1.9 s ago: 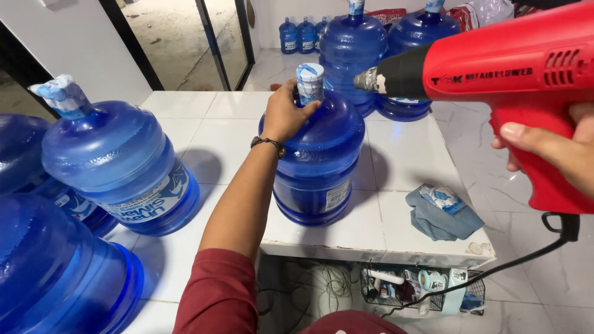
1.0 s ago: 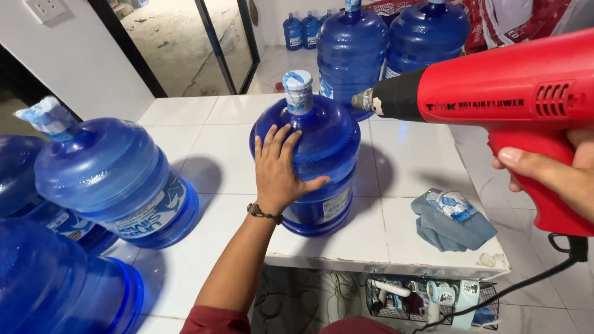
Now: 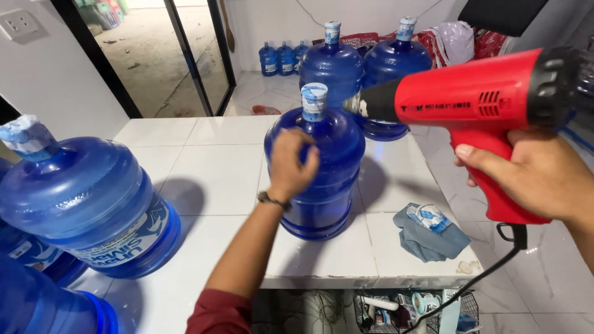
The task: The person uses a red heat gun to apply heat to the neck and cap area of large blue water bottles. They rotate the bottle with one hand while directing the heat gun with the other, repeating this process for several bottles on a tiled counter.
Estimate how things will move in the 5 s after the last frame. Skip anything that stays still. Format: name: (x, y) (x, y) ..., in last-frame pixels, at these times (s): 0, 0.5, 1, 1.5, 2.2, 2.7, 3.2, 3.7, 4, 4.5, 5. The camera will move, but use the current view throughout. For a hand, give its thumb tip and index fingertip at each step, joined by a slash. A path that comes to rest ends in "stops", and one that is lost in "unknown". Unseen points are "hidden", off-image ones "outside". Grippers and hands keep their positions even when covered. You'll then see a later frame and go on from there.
red heat gun: (473, 97) (484, 108) (492, 105) (479, 125) (496, 113) (506, 112) (516, 141) (491, 148) (501, 145) (500, 142) (511, 113)
dark blue water bottle: (316, 167) (318, 168) (317, 176) (329, 180) (334, 161) (333, 166) (330, 170) (324, 179) (320, 185) (327, 168) (333, 161)
left hand: (314, 151)/(314, 143) (291, 120)/(284, 117) (284, 133)/(272, 130) (337, 208)/(308, 159) (376, 162)/(349, 149) (347, 165)/(338, 147) (305, 120)/(291, 122) (293, 141)/(271, 140) (309, 187)/(275, 170) (364, 182)/(351, 167) (384, 183)/(387, 161)
right hand: (462, 150)/(460, 163) (474, 162)/(474, 170) (484, 152)/(485, 181) (479, 171)/(469, 169) (490, 157)/(478, 161) (490, 160)/(485, 183) (502, 193)/(496, 177) (487, 196)/(492, 202) (496, 196)/(487, 180) (497, 191)/(488, 188) (498, 159)/(497, 166)

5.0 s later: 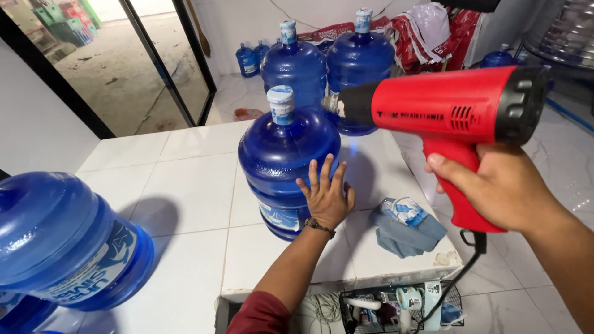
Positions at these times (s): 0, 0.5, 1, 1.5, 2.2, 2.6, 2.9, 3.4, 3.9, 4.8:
red heat gun: (444, 109) (436, 117) (451, 128) (465, 136) (436, 116) (439, 114) (443, 117) (474, 137) (470, 127) (441, 156)
dark blue water bottle: (291, 169) (295, 173) (296, 179) (291, 185) (298, 157) (303, 157) (305, 158) (289, 184) (290, 170) (302, 169)
left hand: (345, 186)/(344, 163) (256, 125)/(257, 123) (257, 137)/(251, 136) (315, 205)/(281, 169) (352, 166)/(346, 141) (274, 103)/(268, 102) (280, 111)/(270, 109) (265, 161)/(234, 164) (326, 182)/(271, 159) (282, 123)/(270, 116)
right hand: (434, 159)/(439, 164) (426, 167)/(426, 165) (440, 187)/(438, 184) (460, 191)/(456, 172) (431, 163)/(431, 157) (429, 166)/(434, 176) (433, 169)/(433, 178) (466, 191)/(456, 186) (468, 174)/(461, 165) (425, 205)/(427, 189)

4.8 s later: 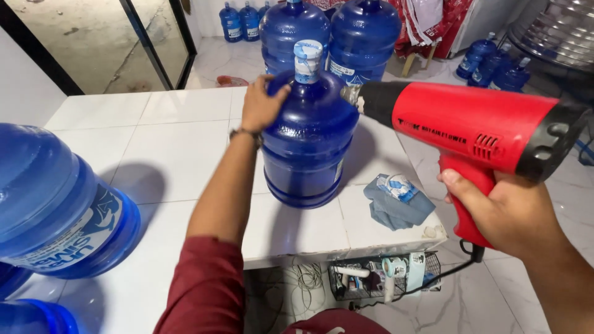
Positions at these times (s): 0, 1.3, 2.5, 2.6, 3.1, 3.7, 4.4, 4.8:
red heat gun: (469, 125) (469, 146) (487, 151) (485, 156) (501, 152) (470, 146) (505, 134) (472, 113)
dark blue water bottle: (306, 137) (293, 145) (311, 140) (309, 142) (289, 155) (298, 142) (311, 130) (314, 133)
left hand: (290, 86)/(275, 78) (343, 155)/(288, 128) (285, 86)/(275, 82) (281, 90)/(270, 88) (292, 166)/(234, 141) (351, 144)/(338, 129) (372, 159)/(378, 133) (359, 178)/(365, 151)
right hand: (448, 174)/(448, 159) (459, 191)/(446, 180) (457, 198)/(455, 189) (457, 207)/(455, 194) (478, 206)/(471, 198) (454, 191)/(452, 172) (474, 181)/(467, 169) (458, 173)/(473, 136)

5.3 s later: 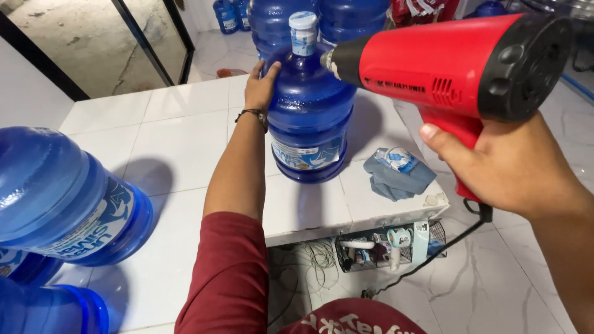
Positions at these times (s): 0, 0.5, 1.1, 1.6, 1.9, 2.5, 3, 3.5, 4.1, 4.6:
red heat gun: (441, 74) (470, 104) (453, 86) (379, 156) (349, 174) (355, 168) stops
dark blue water bottle: (308, 113) (298, 119) (301, 103) stops
small white sticker: hidden hidden hidden hidden hidden hidden hidden (426, 241) (431, 228) (419, 207)
left hand: (278, 63)/(263, 60) (275, 97)/(249, 95) (353, 100)/(340, 88) (385, 179)/(365, 143) (357, 179)/(343, 159) (366, 170)/(349, 154) (433, 241)/(436, 222) (429, 241)/(428, 238) (427, 220)/(424, 223) (415, 199)/(415, 207)
right hand: (428, 129)/(435, 93) (463, 159)/(456, 150) (441, 126)/(435, 123) (385, 178)/(364, 185) (355, 206)/(353, 208) (424, 246)/(441, 237) (430, 247)/(425, 242) (425, 244)/(421, 241) (438, 256)/(443, 250) (425, 209)/(423, 213)

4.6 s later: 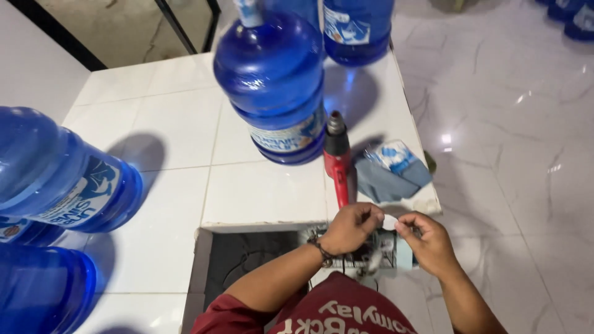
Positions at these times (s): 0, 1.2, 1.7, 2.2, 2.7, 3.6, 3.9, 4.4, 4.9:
dark blue water bottle: (276, 88) (276, 88) (276, 88) (276, 88) (276, 88) (276, 88) (276, 88) (257, 79) (278, 78)
small white sticker: (390, 222) outside outside outside hidden hidden outside outside outside
left hand: (382, 214)/(382, 222) (247, 1)/outside (249, 4)/outside (256, 6)/outside (260, 1)/outside outside (283, 59)/(250, 18) (232, 106)/(195, 55) (206, 85)/(222, 75)
right hand: (398, 224)/(396, 227) outside outside outside (321, 143)/(324, 118) (447, 253)/(445, 244) (368, 232)/(366, 225) (287, 189)/(304, 167) (268, 139)/(295, 106)

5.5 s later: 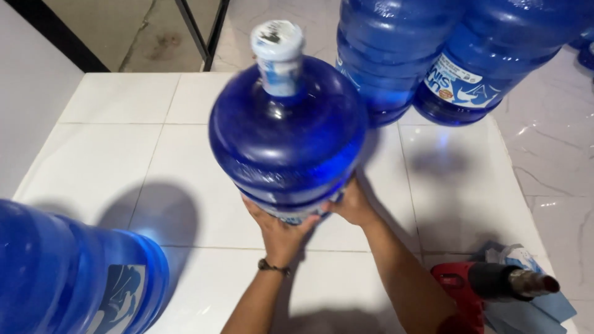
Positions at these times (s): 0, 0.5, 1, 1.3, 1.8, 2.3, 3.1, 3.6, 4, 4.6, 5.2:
red heat gun: (469, 286) (469, 286) (469, 286) (469, 286) (469, 286) (469, 286) (469, 286) (469, 286) (464, 282) (462, 283) outside
dark blue water bottle: (290, 139) (278, 70) (285, 50) (295, 45) (282, 97) stops
lighter blue water bottle: (74, 274) (74, 274) (74, 274) (74, 274) (74, 274) (74, 274) (110, 268) (267, 239) (286, 224) (329, 330) (324, 319)
left hand: (322, 219)/(242, 195) (307, 130)/(244, 115) (313, 102)/(254, 89) (310, 113)/(260, 85) outside outside outside outside/(217, 298) (239, 304)/(250, 270) outside (353, 293)/(300, 242)
right hand: (322, 206)/(332, 165) (330, 265)/(341, 235) (327, 268)/(338, 235) (326, 265)/(339, 234) (326, 275)/(336, 244) (220, 263)/(226, 238) (177, 232)/(185, 232) (362, 310)/(343, 284) (469, 318)/(462, 309) (464, 321)/(453, 316) outside

